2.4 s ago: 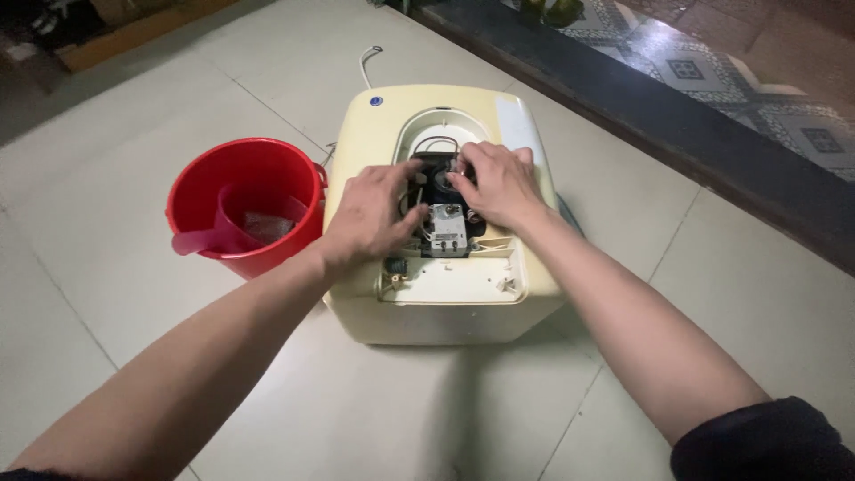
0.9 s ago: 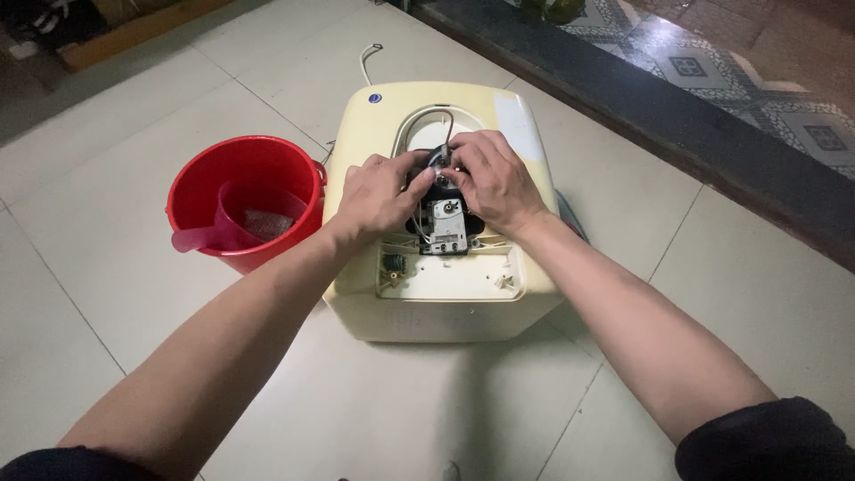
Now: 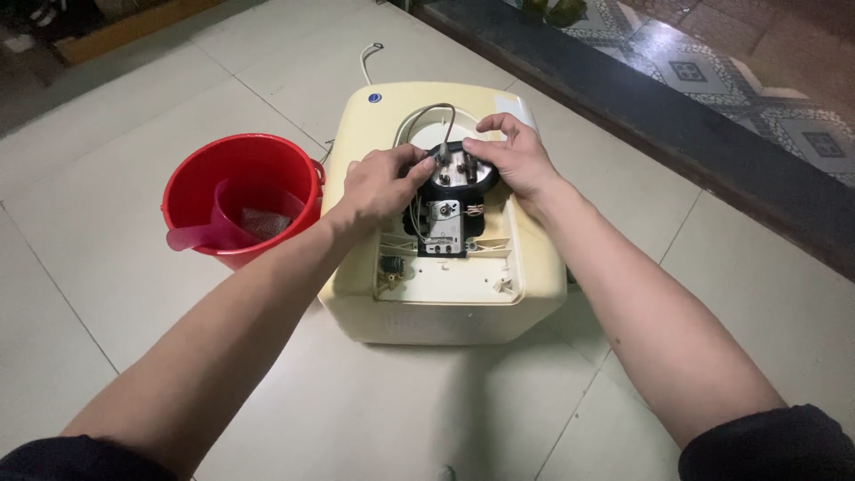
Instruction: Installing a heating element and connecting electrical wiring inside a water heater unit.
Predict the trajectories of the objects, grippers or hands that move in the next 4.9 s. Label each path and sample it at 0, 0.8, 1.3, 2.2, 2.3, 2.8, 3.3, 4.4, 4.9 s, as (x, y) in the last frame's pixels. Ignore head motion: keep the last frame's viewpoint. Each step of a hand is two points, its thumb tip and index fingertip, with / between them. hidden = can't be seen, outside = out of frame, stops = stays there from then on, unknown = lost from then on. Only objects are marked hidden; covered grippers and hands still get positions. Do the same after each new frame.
right hand: (466, 144)/(481, 129) (452, 149)/(475, 133) (456, 148)/(477, 136) (443, 151)/(467, 141) (441, 152)/(465, 142) (444, 151)/(461, 146) (454, 145)/(461, 137) (449, 178)/(444, 151) (455, 170)/(454, 150)

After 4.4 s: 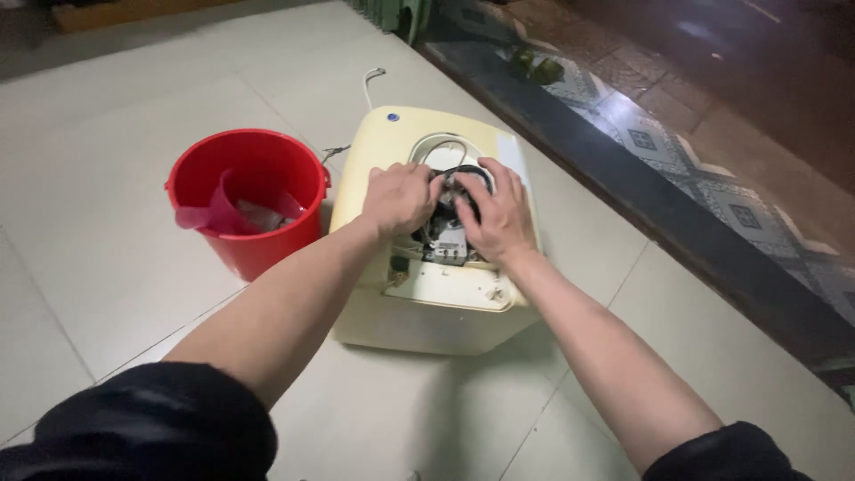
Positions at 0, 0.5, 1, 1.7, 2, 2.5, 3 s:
left hand: (441, 178)/(426, 185) (444, 176)/(428, 182) (445, 183)/(427, 185) (446, 175)/(429, 187) (446, 181)/(432, 184) (458, 187)/(444, 185) (452, 189)/(441, 184)
right hand: (457, 199)/(456, 175) (464, 193)/(464, 175) (471, 194)/(469, 180) (474, 188)/(470, 177) (468, 192)/(471, 182) (480, 184)/(487, 183) (476, 186)/(483, 185)

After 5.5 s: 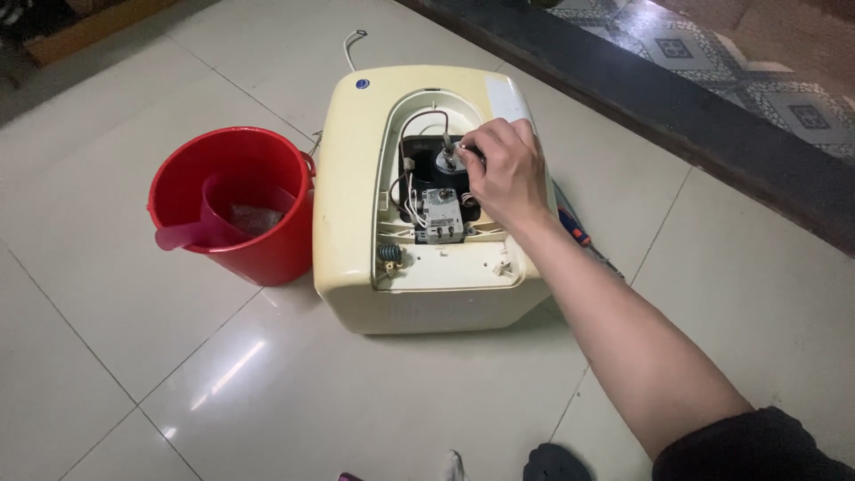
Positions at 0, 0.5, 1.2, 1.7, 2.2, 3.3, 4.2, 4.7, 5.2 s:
right hand: (459, 150)/(465, 150) (458, 149)/(463, 149) (458, 151)/(463, 149) (463, 153)/(465, 153) (460, 147)/(466, 147) (439, 166)/(465, 124) (444, 173)/(457, 135) (447, 181)/(459, 138) (453, 172)/(459, 137)

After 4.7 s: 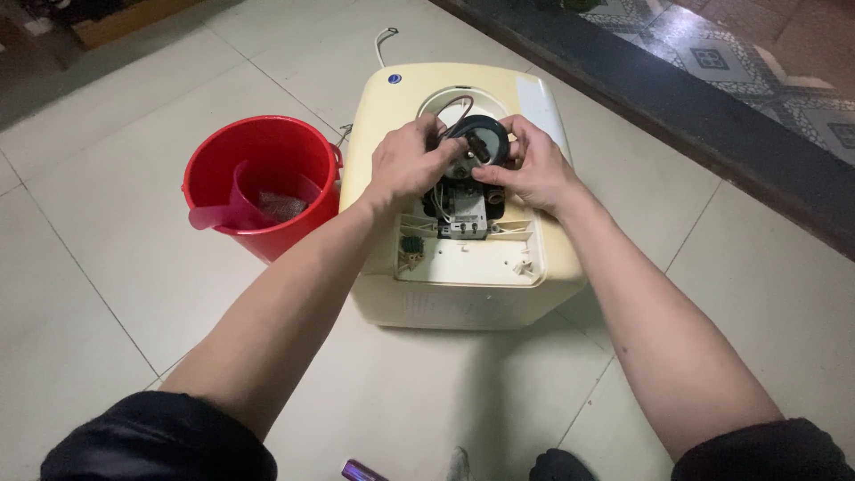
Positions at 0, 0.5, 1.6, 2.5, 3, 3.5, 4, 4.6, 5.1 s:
left hand: (458, 143)/(444, 148) (458, 143)/(443, 150) (457, 142)/(442, 151) (467, 139)/(447, 154) (474, 134)/(449, 160) stops
right hand: (469, 178)/(483, 137) (475, 170)/(483, 135) (467, 167)/(492, 123) (481, 166)/(502, 111) (489, 155)/(517, 107) (492, 169)/(509, 108) (494, 170)/(509, 110) stops

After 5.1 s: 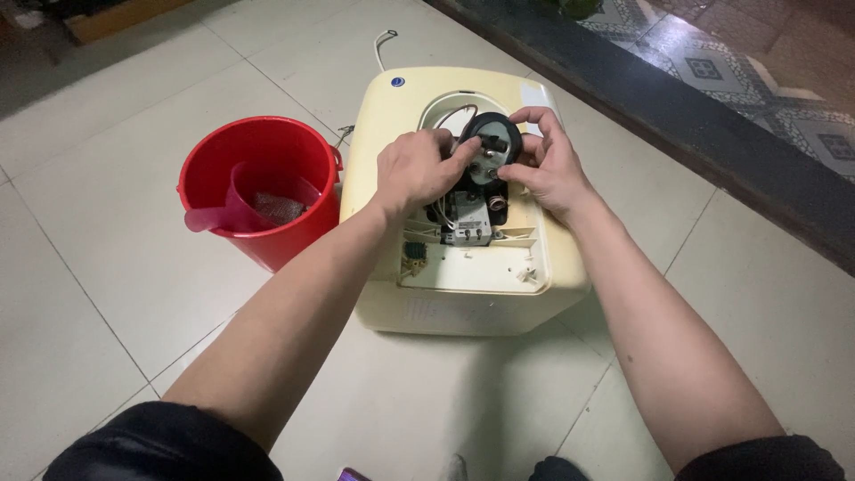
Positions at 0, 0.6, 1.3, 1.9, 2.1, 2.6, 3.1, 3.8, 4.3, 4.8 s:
right hand: (501, 176)/(513, 120) (501, 174)/(511, 120) (501, 173)/(510, 121) (499, 173)/(512, 121) (499, 175)/(515, 117) (485, 183)/(496, 120) stops

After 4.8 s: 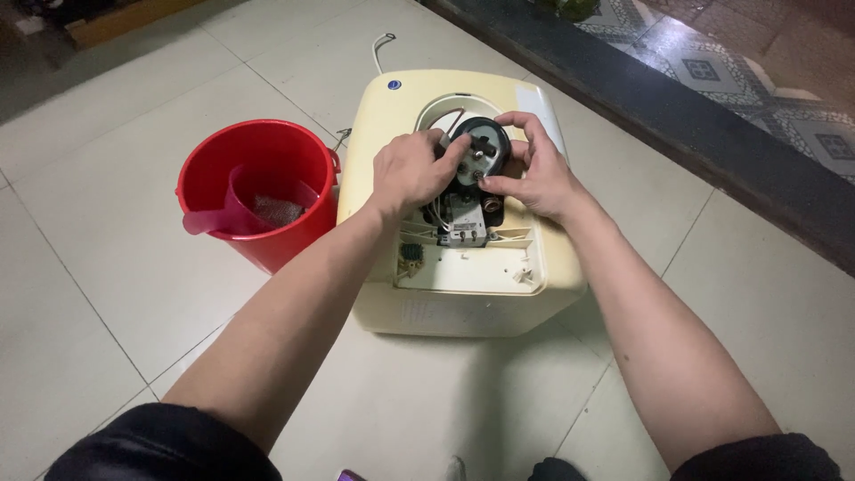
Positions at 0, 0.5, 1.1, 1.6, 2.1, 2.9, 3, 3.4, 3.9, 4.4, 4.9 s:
left hand: (469, 137)/(442, 170) (474, 140)/(445, 168) (474, 139)/(446, 167) (475, 140)/(447, 168) (476, 139)/(448, 168) (474, 139)/(444, 172) (471, 139)/(444, 172) (471, 141)/(447, 173) (473, 140)/(447, 169) (470, 158)/(441, 170) (465, 160)/(451, 146)
right hand: (477, 189)/(495, 120) (477, 190)/(502, 120) (485, 187)/(499, 121) (486, 192)/(497, 129) (492, 168)/(499, 155) (486, 180)/(496, 150) (484, 190)/(493, 151) (483, 191)/(494, 150) (483, 186)/(493, 136) (486, 191)/(495, 146) (481, 188)/(495, 148)

